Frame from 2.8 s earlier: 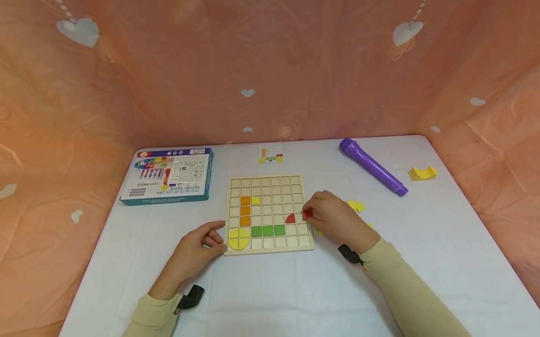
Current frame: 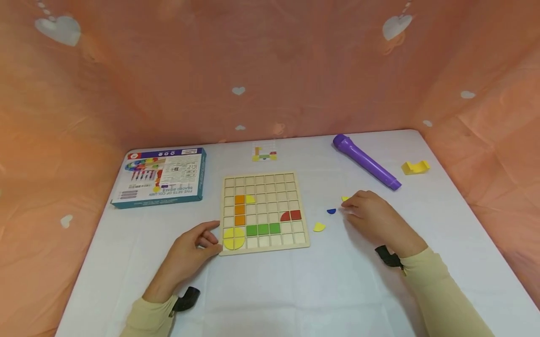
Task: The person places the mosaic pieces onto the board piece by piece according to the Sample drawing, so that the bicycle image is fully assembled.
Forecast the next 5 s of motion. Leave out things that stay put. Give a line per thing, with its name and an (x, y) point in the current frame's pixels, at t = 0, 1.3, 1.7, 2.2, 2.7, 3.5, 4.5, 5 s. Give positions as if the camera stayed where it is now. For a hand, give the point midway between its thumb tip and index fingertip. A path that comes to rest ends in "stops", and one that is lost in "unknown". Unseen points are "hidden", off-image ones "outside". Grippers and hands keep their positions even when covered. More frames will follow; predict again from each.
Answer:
yellow quarter-circle mosaic piece: hidden (337, 220) (308, 222) (288, 227) stops
right hand: (342, 213) (335, 222) (306, 224) (285, 227) (284, 227) (283, 228) (325, 218) (351, 208)

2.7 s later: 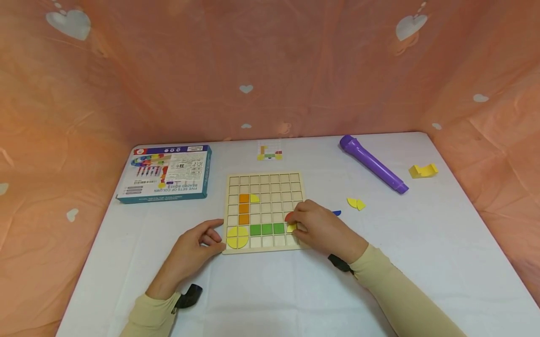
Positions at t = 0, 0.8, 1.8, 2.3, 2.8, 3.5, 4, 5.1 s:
yellow quarter-circle mosaic piece: (360, 205) (360, 205) (360, 206) (360, 206) (361, 202) (360, 198) (345, 197) (338, 199)
right hand: (288, 228) (287, 229) (330, 220) (357, 210) (355, 205) (361, 200) (344, 198) (335, 201)

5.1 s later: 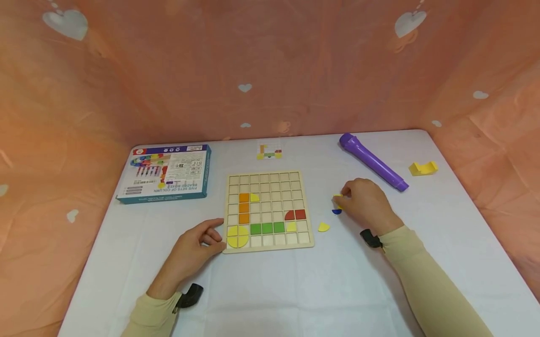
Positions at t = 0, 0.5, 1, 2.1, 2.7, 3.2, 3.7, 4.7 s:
yellow quarter-circle mosaic piece: (337, 198) (332, 198) (321, 208) (302, 225) stops
right hand: (335, 200) (325, 201) (316, 209) (299, 226) (298, 226) (328, 220) (331, 224) (322, 231)

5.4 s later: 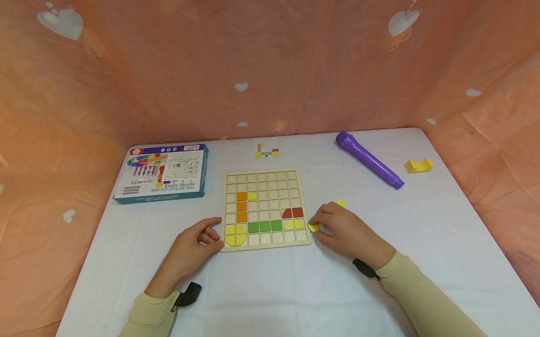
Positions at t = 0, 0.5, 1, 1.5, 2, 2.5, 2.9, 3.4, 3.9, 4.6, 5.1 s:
yellow quarter-circle mosaic piece: (313, 227) (291, 234) stops
yellow quarter-circle mosaic piece: (341, 203) (341, 203) (341, 203) (341, 203) (341, 203) (339, 203) (340, 203) (338, 202) (336, 201) (305, 227) (302, 232)
right hand: (310, 230) (290, 237) (288, 236) (287, 237) (302, 226) (338, 207) (340, 205) (334, 205) (331, 204) (302, 230) (297, 236)

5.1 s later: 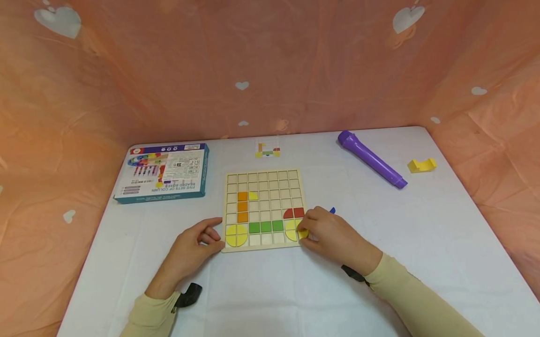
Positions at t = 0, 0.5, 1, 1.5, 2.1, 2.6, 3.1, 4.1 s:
blue semicircle mosaic piece: (332, 211) (332, 211) (332, 211) (332, 211) (331, 211) (331, 212) (328, 211) (268, 232)
right hand: (298, 237) (300, 235) (301, 233) (320, 217) (329, 213) (327, 214) (325, 213) (267, 235)

